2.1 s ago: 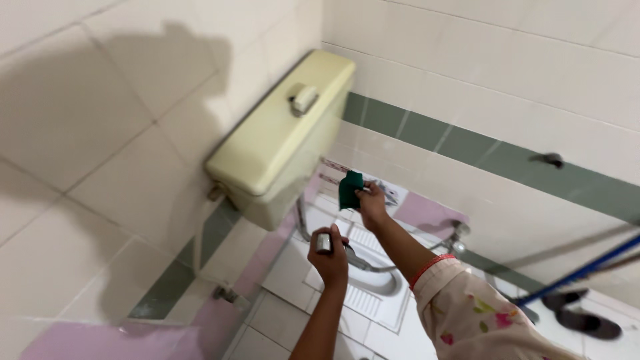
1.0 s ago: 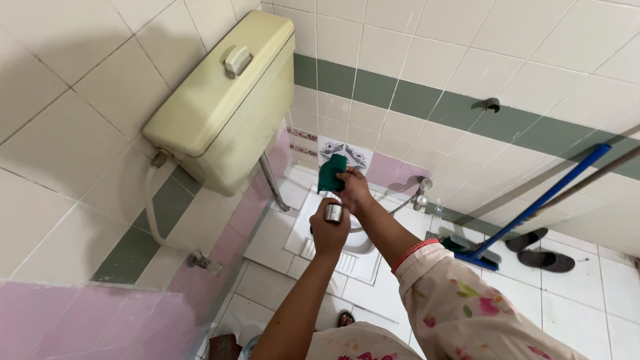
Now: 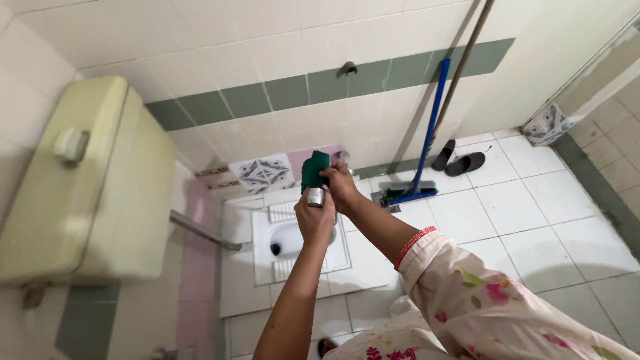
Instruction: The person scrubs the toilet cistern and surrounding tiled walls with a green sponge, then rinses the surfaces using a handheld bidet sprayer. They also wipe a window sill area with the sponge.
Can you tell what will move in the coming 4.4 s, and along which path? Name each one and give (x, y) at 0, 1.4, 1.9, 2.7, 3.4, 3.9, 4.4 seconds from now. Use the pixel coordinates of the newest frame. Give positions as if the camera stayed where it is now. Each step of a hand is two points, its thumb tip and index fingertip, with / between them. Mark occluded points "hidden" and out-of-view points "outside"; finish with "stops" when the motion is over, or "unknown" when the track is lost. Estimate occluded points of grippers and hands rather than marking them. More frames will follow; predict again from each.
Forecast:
green scouring sponge: (315, 169) (339, 64) (322, 82) (325, 76) (315, 108) (315, 122) (331, 146)
chrome handheld bidet sprayer: (315, 198) (340, 91) (327, 100) (337, 95) (336, 92) (331, 117) (345, 162)
left hand: (325, 187)/(323, 195) (350, 92)/(346, 103) (334, 100)/(333, 110) (344, 90)/(340, 98) (343, 88)/(338, 97) (340, 119)/(339, 127) (352, 159)/(340, 161)
right hand: (322, 173)/(325, 166) (352, 71)/(341, 61) (330, 97)/(321, 91) (340, 90)/(324, 79) (321, 110)/(314, 111) (321, 124)/(312, 119) (334, 141)/(329, 141)

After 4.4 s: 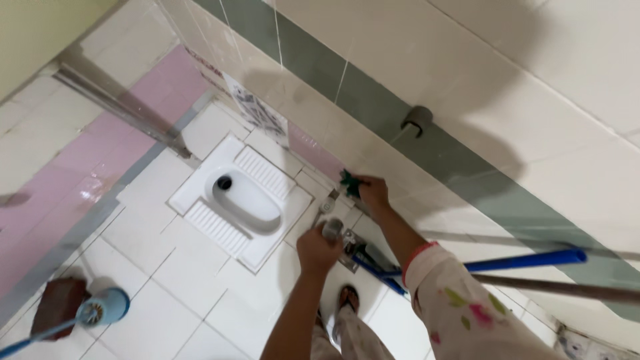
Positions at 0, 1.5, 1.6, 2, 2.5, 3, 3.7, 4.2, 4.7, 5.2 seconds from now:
green scouring sponge: (350, 183) (353, 205) (345, 208) (323, 204) (337, 203) (333, 210) (347, 219) (363, 129) (352, 95) (357, 41)
chrome handheld bidet sprayer: (332, 229) (333, 247) (333, 249) (326, 247) (323, 249) (326, 256) (339, 266) (319, 263) (303, 257) (277, 277)
left hand: (341, 234)/(330, 221) (333, 250)/(328, 250) (333, 251)/(327, 250) (327, 254)/(320, 249) (324, 253)/(317, 250) (328, 259)/(321, 256) (345, 266)/(337, 261) (330, 254)/(313, 243) (319, 238)/(314, 250) (297, 249)/(293, 261)
right hand: (357, 182)/(353, 175) (355, 202)/(359, 199) (345, 209)/(349, 205) (329, 208)/(322, 203) (344, 219)/(342, 207) (339, 226)/(333, 215) (354, 220)/(355, 212) (364, 157)/(356, 143) (351, 136)/(345, 104) (356, 101)/(352, 54)

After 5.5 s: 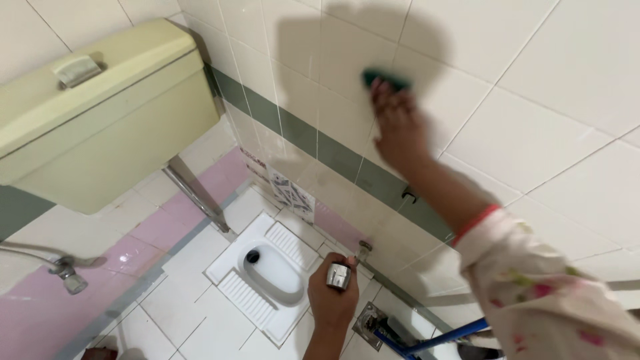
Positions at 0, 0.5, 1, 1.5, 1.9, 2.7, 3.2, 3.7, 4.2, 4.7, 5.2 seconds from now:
green scouring sponge: (385, 81) (429, 36) (407, 103) (383, 59) (415, 23) outside (347, 76) (344, 88) outside (324, 17) (301, 67)
chrome handheld bidet sprayer: (338, 277) (337, 252) (353, 236) (360, 223) (333, 185) (348, 182) (346, 181) (342, 174) (332, 154) (310, 130) (304, 122)
left hand: (354, 257)/(348, 267) (354, 237)/(346, 239) (370, 226)/(356, 225) (377, 210)/(363, 218) (348, 167)/(341, 185) (366, 163)/(355, 182) (362, 175)/(347, 174) (358, 165)/(345, 173) (344, 143)/(334, 150) (323, 118)/(317, 130) (317, 107)/(311, 123)
right hand: (379, 142)/(383, 97) (398, 105)/(410, 50) (410, 155)/(403, 111) (378, 118)/(378, 69) (400, 83)/(404, 33) (375, 67)/(378, 15) (353, 110)/(343, 81) (349, 123)/(337, 91) (346, 34)/outside (338, 58)/(329, 17) (313, 94)/(301, 73)

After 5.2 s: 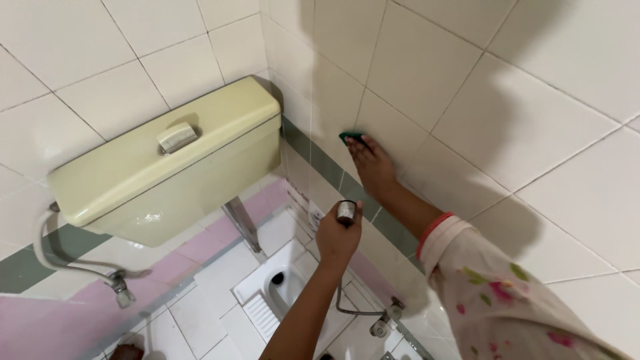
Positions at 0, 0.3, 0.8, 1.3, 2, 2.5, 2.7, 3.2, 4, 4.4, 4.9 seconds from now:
green scouring sponge: (352, 138) (365, 38) (406, 97) (391, 112) (327, 116) (316, 67) (323, 130) (307, 56) (323, 145) (338, 94) (377, 155)
chrome handheld bidet sprayer: (346, 212) (326, 196) (339, 198) (348, 191) (310, 178) (300, 164) (298, 165) (300, 165) (307, 191) (314, 196) (333, 208)
left hand: (362, 202)/(353, 212) (339, 182)/(333, 196) (356, 187)/(349, 201) (367, 177)/(357, 191) (324, 167)/(320, 181) (314, 154)/(305, 167) (313, 155)/(305, 167) (313, 154)/(306, 169) (316, 189)/(313, 190) (327, 198)/(320, 199) (349, 210)/(341, 219)
right hand: (360, 165)/(351, 143) (361, 91)/(356, 51) (389, 152)/(401, 111) (381, 159)/(383, 117) (330, 139)/(324, 122) (315, 104)/(314, 78) (323, 151)/(319, 131) (311, 102)/(308, 76) (333, 151)/(323, 135) (342, 135)/(336, 110) (375, 182)/(369, 160)

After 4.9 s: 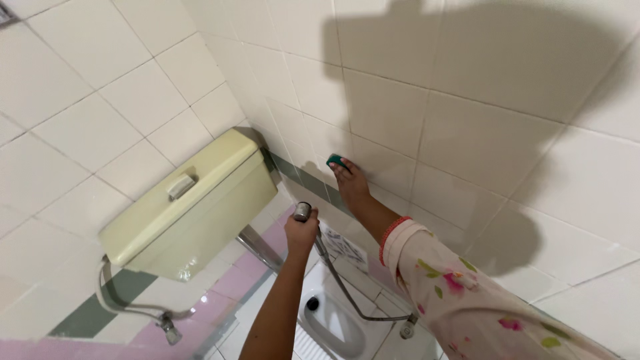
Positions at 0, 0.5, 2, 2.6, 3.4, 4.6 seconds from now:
green scouring sponge: (336, 161) (354, 180) (328, 145) (312, 131) (313, 135) (325, 179)
chrome handheld bidet sprayer: (302, 211) (332, 247) (334, 285) (330, 277) (314, 270) (308, 262)
left hand: (315, 209)/(312, 219) (345, 241)/(339, 249) (348, 274)/(348, 286) (344, 263)/(345, 276) (324, 256)/(330, 267) (317, 249)/(314, 257)
right hand: (340, 184)/(331, 167) (363, 198)/(352, 181) (341, 177)/(326, 154) (325, 165)/(313, 143) (321, 167)/(312, 145) (331, 202)/(325, 186)

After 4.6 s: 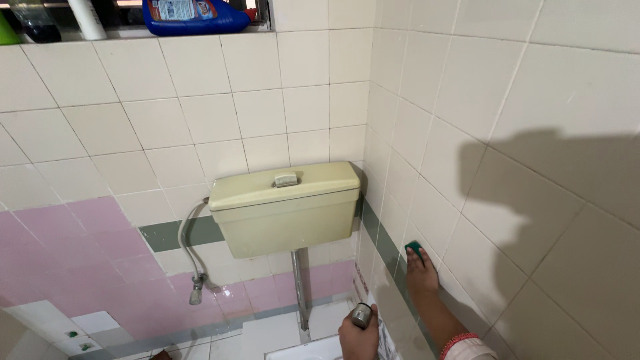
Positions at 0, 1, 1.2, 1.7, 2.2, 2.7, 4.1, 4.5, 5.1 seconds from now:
green scouring sponge: (414, 248) (407, 186) (403, 195) (407, 213) (416, 260) (421, 251) (469, 205) (479, 276) (496, 182)
chrome handheld bidet sprayer: (361, 315) (367, 303) (364, 301) (372, 262) (373, 248) (379, 277) (450, 281) (488, 332) (448, 248)
left hand: (376, 306)/(369, 314) (379, 296)/(370, 300) (378, 294)/(366, 296) (384, 260)/(374, 268) (385, 247)/(373, 255) (387, 283)/(377, 289) (463, 291)/(453, 279) (502, 348)/(483, 320) (457, 258)/(438, 239)
right hand: (410, 274)/(410, 255) (401, 215)/(402, 193) (397, 218)/(398, 202) (403, 238)/(403, 221) (413, 281)/(415, 272) (417, 275)/(420, 262) (466, 236)/(463, 220) (490, 265)/(478, 262) (490, 205)/(488, 189)

